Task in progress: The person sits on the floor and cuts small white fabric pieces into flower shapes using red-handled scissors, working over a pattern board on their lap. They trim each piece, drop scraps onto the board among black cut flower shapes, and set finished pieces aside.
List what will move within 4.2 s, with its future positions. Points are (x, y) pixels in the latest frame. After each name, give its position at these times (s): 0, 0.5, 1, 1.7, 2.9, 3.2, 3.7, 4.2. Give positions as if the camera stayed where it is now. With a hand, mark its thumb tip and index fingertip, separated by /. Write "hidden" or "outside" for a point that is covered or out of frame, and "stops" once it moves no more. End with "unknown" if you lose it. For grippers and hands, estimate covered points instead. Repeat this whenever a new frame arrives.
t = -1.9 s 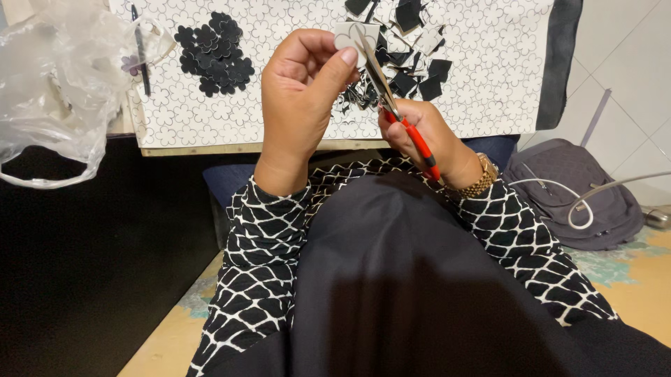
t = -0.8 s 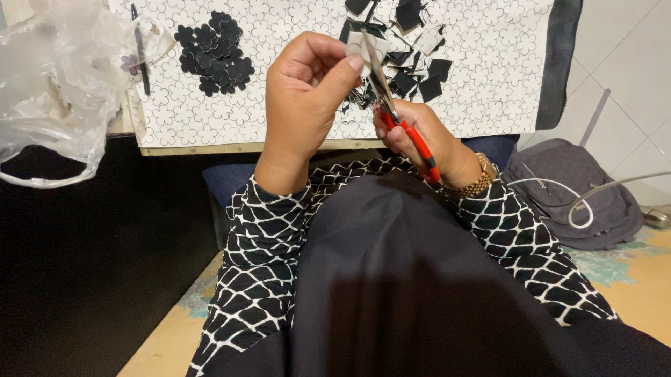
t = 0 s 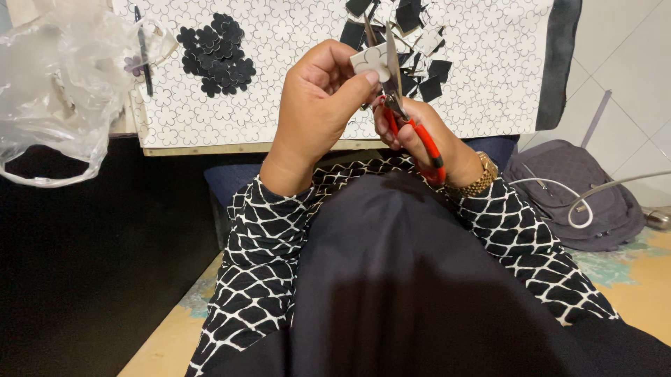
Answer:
white fabric flower piece: (371, 64) (376, 64) (381, 66) (379, 59) (356, 53) (345, 47) (360, 53) (362, 51)
left hand: (371, 77)/(365, 74) (370, 70)/(365, 68) (377, 74)/(373, 72) (375, 71)/(368, 75) (347, 50)/(345, 61) (345, 52)/(342, 46) (362, 58)/(361, 49) (366, 56)/(363, 48)
right hand: (408, 130)/(369, 114) (412, 134)/(373, 124) (415, 126)/(374, 116) (401, 120)/(386, 132) (390, 121)/(390, 135) (391, 113)/(389, 131) (391, 131)/(368, 118) (391, 124)/(370, 119)

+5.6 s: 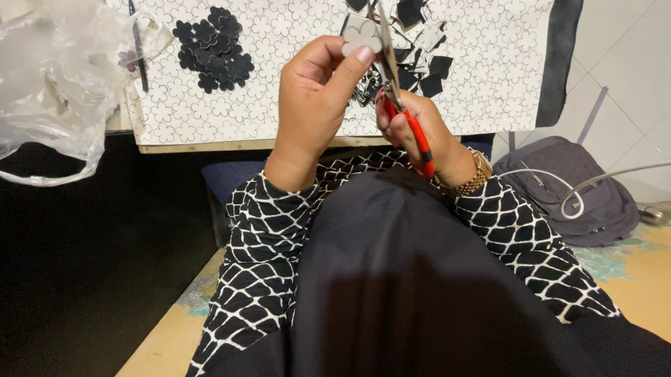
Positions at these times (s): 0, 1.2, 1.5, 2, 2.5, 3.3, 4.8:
left hand: (364, 55)/(366, 53) (355, 56)/(356, 60) (352, 55)/(353, 59) (353, 56)/(353, 64) (353, 55)/(347, 64) (355, 57)/(351, 51) (352, 55)/(343, 44)
right hand: (398, 120)/(379, 122) (393, 125)/(385, 130) stops

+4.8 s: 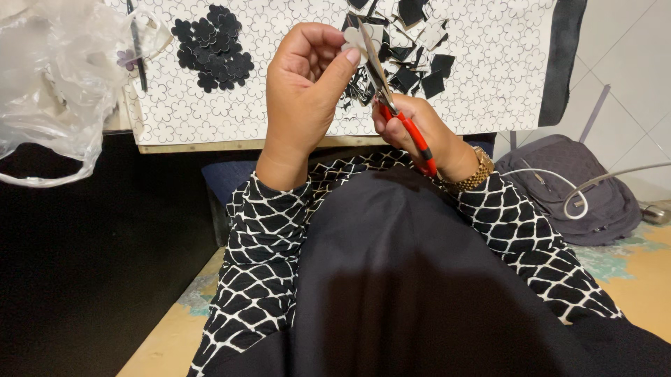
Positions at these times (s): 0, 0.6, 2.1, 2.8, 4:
white fabric flower piece: (363, 41) (362, 41) (361, 41) (367, 50) (369, 58)
left hand: (353, 54)/(344, 42) (352, 55)/(344, 43) (354, 55)/(347, 43) (363, 63)/(352, 58) (361, 70)/(350, 64)
right hand: (392, 124)/(384, 131) (390, 125)/(383, 130) (387, 124)/(380, 128) (395, 124)/(375, 125) (400, 138)/(388, 133)

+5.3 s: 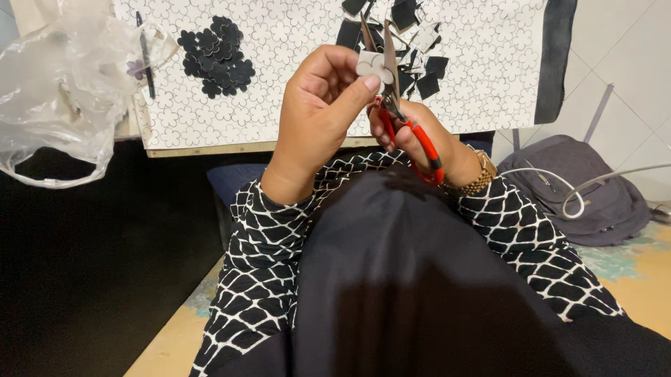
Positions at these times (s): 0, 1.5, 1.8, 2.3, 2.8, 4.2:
red-handled scissors: (393, 107) (388, 104) (388, 105) (385, 103) (381, 109) (380, 107)
white fabric flower piece: (374, 69) (360, 63) (352, 65) (340, 53) (350, 56) (348, 59)
left hand: (371, 80)/(366, 71) (354, 69)/(349, 68) (345, 66)/(341, 65) (337, 57)/(331, 56) (348, 61)/(345, 52) (348, 62)/(340, 58)
right hand: (402, 135)/(377, 132) (393, 127)/(383, 137) (391, 130)/(386, 138) (380, 122)/(384, 132) (383, 133)/(369, 129) (386, 128)/(371, 133)

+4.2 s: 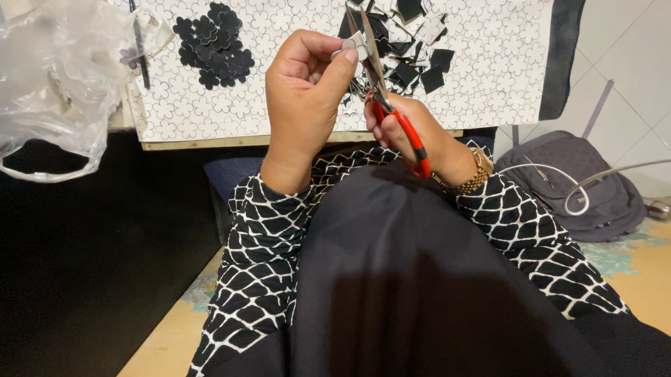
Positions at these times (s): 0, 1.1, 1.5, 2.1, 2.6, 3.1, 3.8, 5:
left hand: (352, 53)/(343, 48) (353, 61)/(342, 43) (354, 62)/(335, 41) (353, 61)/(332, 43) (355, 57)/(342, 43) (354, 61)/(356, 60) (352, 62)/(351, 62) (348, 59)/(349, 59)
right hand: (390, 122)/(373, 127) (392, 123)/(372, 128) (391, 129)/(364, 124) (386, 128)/(375, 132) (388, 128)/(383, 133) (391, 128)/(377, 130) (392, 133)/(384, 133) (393, 129)/(390, 135)

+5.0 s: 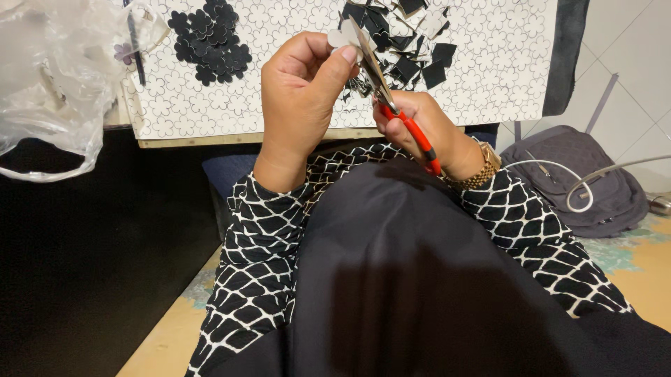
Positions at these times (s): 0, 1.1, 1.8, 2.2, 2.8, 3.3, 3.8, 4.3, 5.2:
white fabric flower piece: (347, 40) (351, 45) (362, 58) (370, 58) (367, 56) (365, 53) (360, 56) (354, 57) (340, 55)
left hand: (347, 54)/(348, 54) (344, 57)/(337, 53) (360, 69)/(354, 66) (364, 69)/(355, 65) (365, 63)/(358, 60) (362, 59)/(357, 58) (353, 57)/(348, 56) (347, 54)/(342, 53) (335, 47)/(333, 49)
right hand: (393, 126)/(390, 131) (391, 132)/(387, 134) (394, 131)/(379, 129) (412, 124)/(383, 126) (401, 126)/(380, 125) (398, 123)/(388, 128) (393, 122)/(389, 130) (388, 124)/(392, 132) (384, 122)/(390, 130)

